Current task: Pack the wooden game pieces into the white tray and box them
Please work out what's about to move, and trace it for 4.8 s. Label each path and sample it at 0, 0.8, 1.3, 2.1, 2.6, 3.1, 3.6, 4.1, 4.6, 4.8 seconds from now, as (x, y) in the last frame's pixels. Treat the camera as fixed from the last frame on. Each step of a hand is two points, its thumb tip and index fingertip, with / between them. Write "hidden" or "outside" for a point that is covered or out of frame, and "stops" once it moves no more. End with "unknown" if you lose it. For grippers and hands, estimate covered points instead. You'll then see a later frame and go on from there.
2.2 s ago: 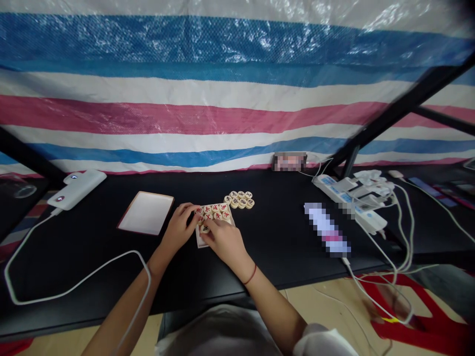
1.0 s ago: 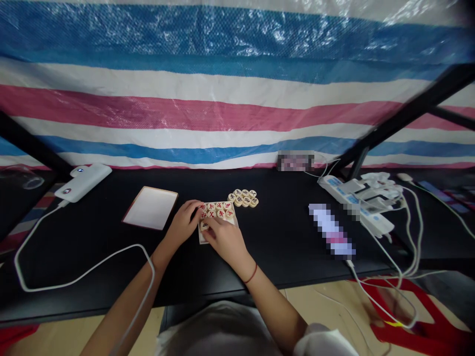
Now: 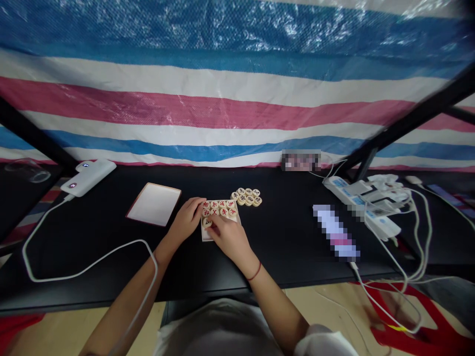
round wooden chess piece: (235, 196) (234, 195) (220, 209) (229, 208) (219, 223) (215, 220) (215, 220) hidden hidden hidden
round wooden chess piece: (241, 191) (241, 191) (241, 191) (241, 191) (241, 191) (241, 191) (241, 189) (227, 198) (239, 196) (241, 195)
left hand: (201, 205)/(207, 201) (213, 225)/(217, 217) (215, 218)/(219, 209) (219, 226)/(218, 226) (210, 224)/(215, 212) (211, 226)/(214, 204) (213, 230)/(215, 202) (226, 207)/(229, 197) (217, 209)/(216, 210) (226, 224)/(223, 226)
right hand: (212, 229)/(207, 222) (237, 197)/(229, 194) (216, 216)/(215, 208) (227, 214)/(227, 206) (218, 230)/(220, 224) (221, 223)/(218, 214) (239, 192)/(238, 188) (226, 203)/(225, 193) (240, 194)/(239, 193) (243, 192)/(242, 192)

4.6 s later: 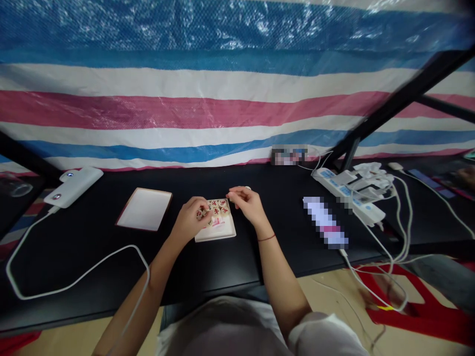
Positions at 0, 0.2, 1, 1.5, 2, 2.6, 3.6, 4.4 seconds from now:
round wooden chess piece: (229, 196) (231, 195) (227, 217) (219, 223) (218, 222) (218, 221) (217, 220) hidden
round wooden chess piece: (240, 190) (240, 190) (240, 190) (240, 190) (240, 190) (240, 190) (240, 189) (220, 205)
left hand: (208, 211)/(207, 211) (218, 224)/(215, 226) (215, 229)/(219, 208) (213, 228)/(214, 204) (211, 226)/(215, 204) (211, 226)/(215, 204) (220, 223)/(222, 205) (219, 214)/(222, 204)
right hand: (229, 194)/(229, 193) (232, 192)/(232, 191) (228, 220)/(226, 216) (219, 228)/(217, 222) (219, 228)/(217, 224) (220, 227)/(218, 223) (238, 190)/(237, 187) (218, 211)/(220, 202)

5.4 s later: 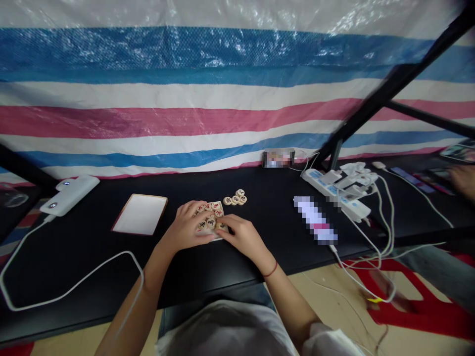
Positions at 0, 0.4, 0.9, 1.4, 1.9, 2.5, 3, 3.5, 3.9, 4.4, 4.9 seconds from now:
round wooden chess piece: (228, 201) (228, 201) (228, 201) (227, 201) (208, 207) (215, 205) (201, 228) (198, 231) hidden hidden hidden
round wooden chess piece: (240, 193) (240, 193) (240, 193) (240, 193) (240, 193) (240, 193) (240, 193) (240, 193) (240, 192) (239, 191) (215, 205)
left hand: (212, 235)/(212, 215) (210, 246)/(214, 214) (212, 240)/(214, 211) (209, 239)/(212, 211) (204, 218)/(206, 203) (196, 235)/(195, 232) (198, 237)/(194, 230) (197, 236)/(194, 231) (199, 236)/(201, 227) (204, 235)/(201, 231) (212, 216)/(215, 203)
right hand: (218, 231)/(215, 225) (219, 229)/(216, 223) (219, 223)/(218, 220) (230, 208)/(221, 196) (206, 210)/(206, 203) (212, 207)/(213, 202) (193, 238)/(199, 228) (198, 233)/(199, 230) (233, 196)/(232, 190) (236, 191)/(239, 190) (209, 210)/(210, 208)

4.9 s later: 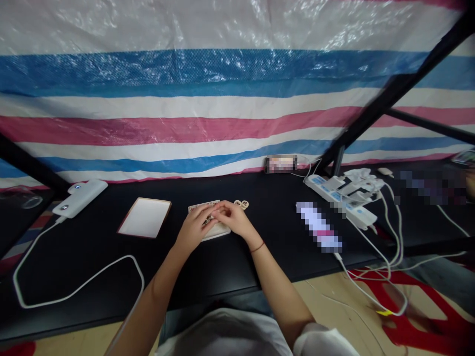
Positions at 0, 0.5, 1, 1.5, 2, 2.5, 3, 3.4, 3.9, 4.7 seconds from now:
round wooden chess piece: (217, 209) (225, 203) (232, 201) (212, 227) (206, 231) (206, 232) (206, 232) hidden hidden hidden
round wooden chess piece: (237, 204) (237, 204) (237, 204) (237, 204) (237, 204) (237, 204) (232, 205) (220, 215) (235, 206) (226, 213)
left hand: (215, 219)/(217, 207) (209, 221)/(209, 218) (212, 232)/(207, 233) (208, 236)/(204, 233) (202, 235)/(203, 232) (212, 230)/(213, 227) (205, 219)/(211, 214) (216, 219)/(219, 211) (210, 227)/(211, 224) (215, 233)/(215, 235)
right hand: (212, 214)/(213, 211) (221, 208)/(223, 203) (231, 204)/(230, 198) (212, 231)/(213, 226) (211, 232)/(210, 235) (239, 208)/(236, 201) (232, 207)/(230, 200) (217, 219)/(219, 211) (232, 207)/(233, 202) (224, 216)/(225, 211)

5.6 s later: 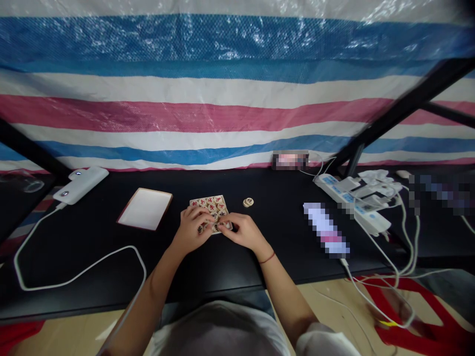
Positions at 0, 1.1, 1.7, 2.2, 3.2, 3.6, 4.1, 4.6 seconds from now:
round wooden chess piece: (248, 202) (248, 202) (247, 202) (247, 201) (233, 206) (229, 209) stops
left hand: (209, 223)/(212, 222) (219, 227)/(224, 221) (223, 226)/(219, 226) (222, 226)/(219, 228) (230, 217)/(235, 204) (228, 213)/(232, 205) (228, 216)/(231, 209) (227, 216)/(228, 207)
right hand: (220, 226)/(219, 225) (233, 213)/(231, 216) (247, 204)/(247, 200) (241, 205)/(244, 193) (234, 209)/(231, 204) (231, 210)/(227, 207) (231, 212)/(231, 205) (230, 215)/(232, 208)

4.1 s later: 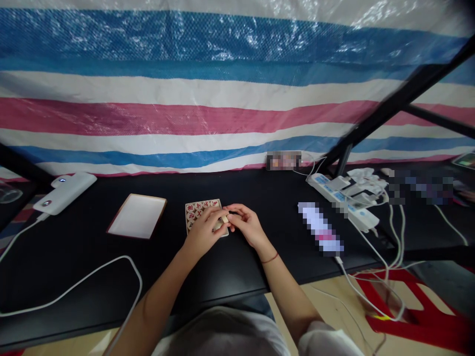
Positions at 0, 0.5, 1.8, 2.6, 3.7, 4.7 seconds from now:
Chinese chess box lid: (137, 216) (137, 216) (137, 216) (137, 216) (203, 212) (204, 219)
white tray: (206, 219) (206, 219) (206, 221) (206, 220) (206, 230) (204, 233)
round wooden chess piece: (225, 219) (225, 217) (221, 230) (221, 228) hidden hidden
left hand: (225, 222)/(228, 213) (224, 221)/(225, 212) (212, 241)/(215, 225) (169, 210)/(156, 198) (183, 205)/(183, 201) (188, 220)/(186, 212)
right hand: (228, 217)/(228, 209) (227, 220)/(229, 213) (224, 235)/(218, 232) (228, 228)/(224, 222) (221, 206)/(219, 194) (221, 219)/(220, 208)

